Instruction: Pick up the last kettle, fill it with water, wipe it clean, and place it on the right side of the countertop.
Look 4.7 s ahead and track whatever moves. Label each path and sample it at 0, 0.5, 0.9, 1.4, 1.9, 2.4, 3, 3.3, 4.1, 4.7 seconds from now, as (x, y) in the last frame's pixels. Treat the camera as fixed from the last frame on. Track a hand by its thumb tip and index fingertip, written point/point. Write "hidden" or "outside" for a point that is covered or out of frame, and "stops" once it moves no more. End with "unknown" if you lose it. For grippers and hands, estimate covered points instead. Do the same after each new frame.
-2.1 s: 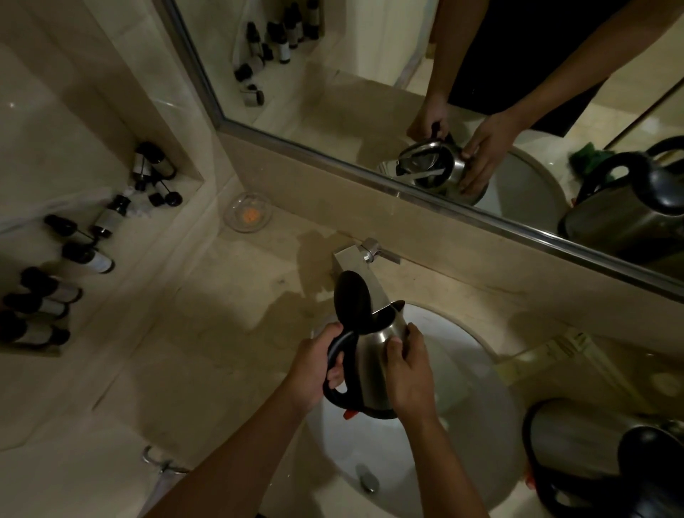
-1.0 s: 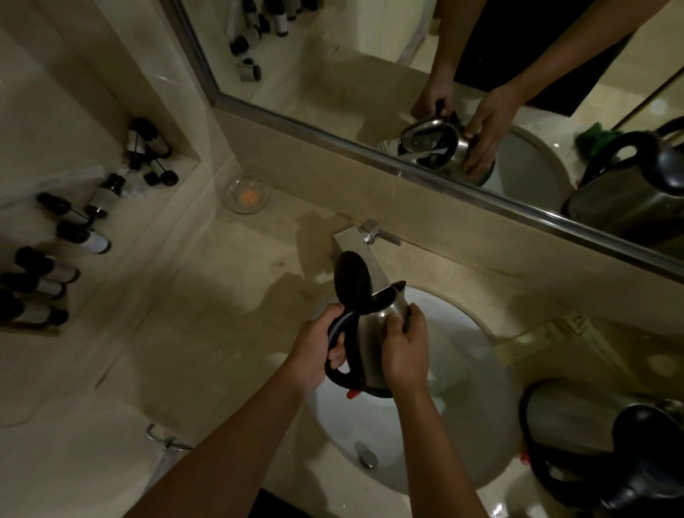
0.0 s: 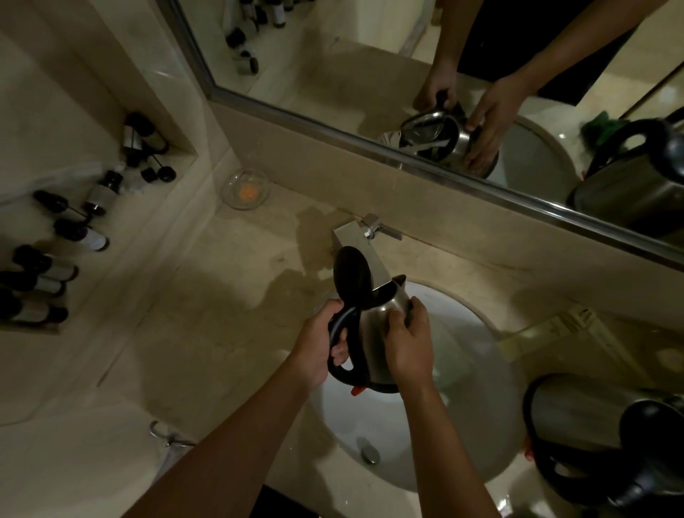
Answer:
steel kettle with black handle and lid: (372, 339) (373, 338) (375, 338) (375, 339) (373, 337) (379, 338) (353, 376) (359, 435) outside outside
left hand: (342, 305)/(346, 331) (344, 305)/(344, 333) (345, 308)/(345, 337) (345, 309)/(346, 335) (342, 308)/(346, 330) (340, 306)/(344, 329) (326, 339)/(322, 374) (333, 400)/(319, 449) (377, 465)/(362, 511) (384, 482)/outside
right hand: (397, 309)/(408, 295) (397, 307)/(409, 293) (396, 305)/(401, 297) (396, 307)/(404, 294) (398, 309)/(402, 295) (391, 244)/(383, 235) (377, 310)/(400, 308) (407, 393)/(428, 390) (487, 513)/(493, 505) outside

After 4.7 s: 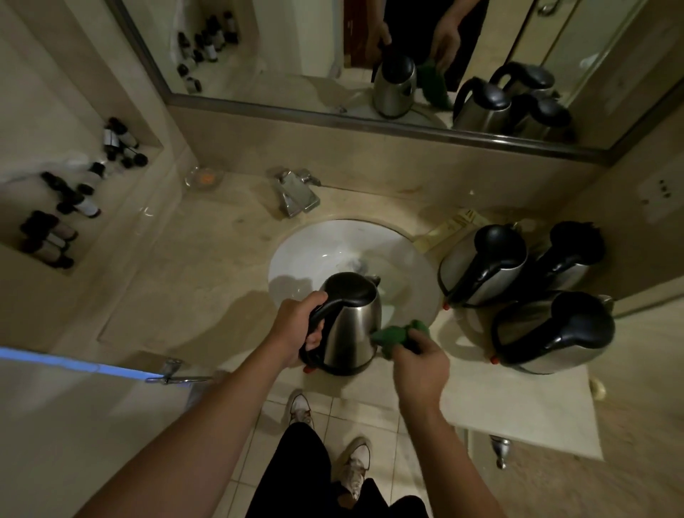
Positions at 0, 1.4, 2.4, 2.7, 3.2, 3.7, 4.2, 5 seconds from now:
steel kettle with black handle and lid: (346, 324) (346, 279) (367, 243) (362, 256) (344, 264) (339, 268) (352, 276) (336, 323)
green cleaning cloth: (400, 337) (380, 261) (385, 266) (401, 226) (403, 209) (375, 265) (391, 303) (354, 258)
left hand: (324, 296)/(325, 323) (304, 239)/(319, 295) (327, 207)/(342, 257) (334, 219)/(353, 263) (321, 217)/(342, 264) (298, 229)/(322, 274) (284, 223)/(323, 286) (327, 264)/(328, 331)
right hand: (394, 350)/(406, 330) (394, 235)/(408, 181) (403, 250)/(433, 188) (378, 259)/(395, 191) (359, 236)/(369, 159) (348, 289)/(370, 224) (407, 268)/(413, 223) (334, 260)/(309, 242)

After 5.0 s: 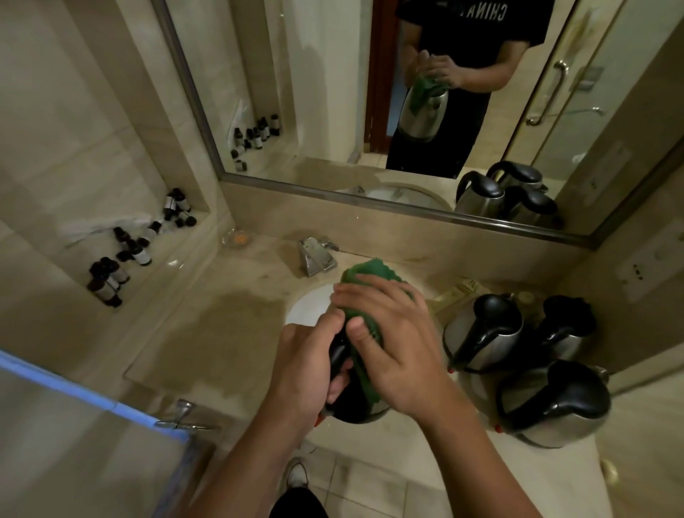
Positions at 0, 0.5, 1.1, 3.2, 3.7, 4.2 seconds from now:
steel kettle with black handle and lid: (351, 358) (345, 342) (341, 340) (361, 350) (365, 380) (357, 374)
green cleaning cloth: (367, 310) (375, 304) (374, 329) (431, 352) (437, 378) (433, 365)
left hand: (348, 310)/(344, 365) (328, 300)/(344, 352) (311, 311)/(325, 347) (303, 355)/(307, 385) (302, 367)/(303, 398) (297, 354)/(299, 388)
right hand: (352, 308)/(333, 294) (365, 305)/(351, 279) (389, 301)/(382, 274) (392, 299)/(388, 317) (398, 331)/(396, 337) (389, 316)/(387, 331)

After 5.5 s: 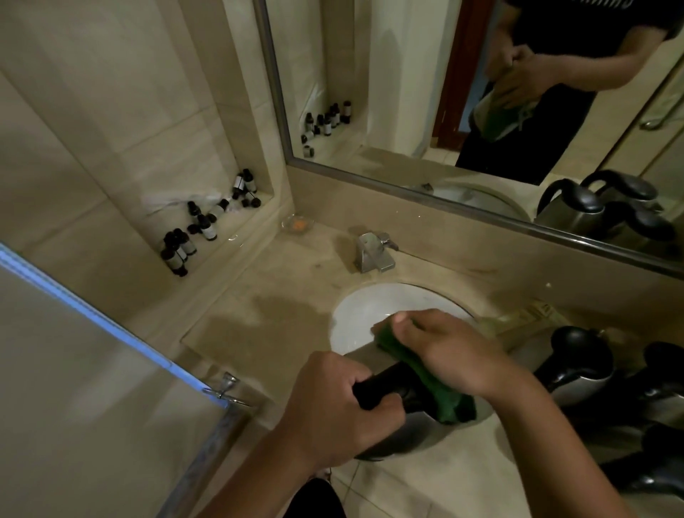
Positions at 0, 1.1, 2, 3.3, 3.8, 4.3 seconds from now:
steel kettle with black handle and lid: (411, 406) (412, 371) (424, 326) (478, 404) (516, 456) (462, 349)
green cleaning cloth: (427, 376) (487, 399) (469, 377) hidden hidden (460, 445)
left hand: (396, 394)/(367, 424) (357, 349)/(350, 381) (407, 336)/(400, 366) (418, 368)/(402, 387) (437, 379)/(419, 411) (397, 324)/(401, 359)
right hand: (387, 309)/(375, 339) (483, 373)/(454, 359) (461, 397)/(436, 362) unknown

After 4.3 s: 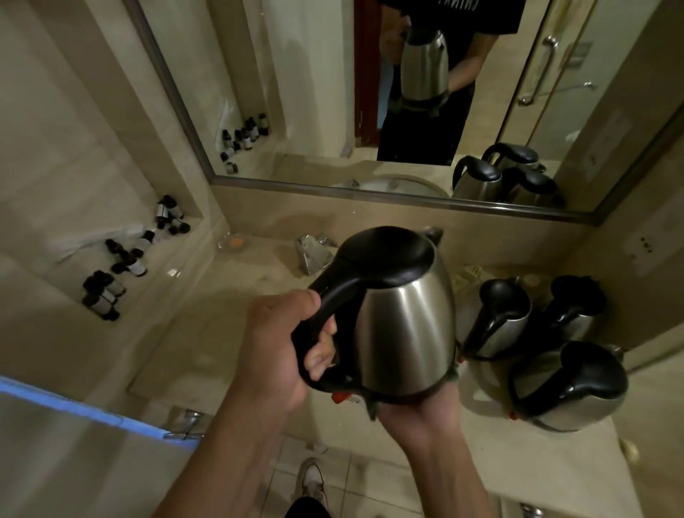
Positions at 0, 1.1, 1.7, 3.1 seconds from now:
steel kettle with black handle and lid: (390, 315) (399, 364) (482, 421) (502, 371)
green cleaning cloth: (411, 403) (374, 302) (520, 392) (509, 414)
left hand: (319, 302)/(333, 334) (378, 346)/(359, 377) (477, 413)/(452, 423) (454, 368)/(465, 393)
right hand: (433, 337)/(393, 326) (381, 293)/(396, 309) (499, 405)/(505, 385) (495, 434)/(507, 406)

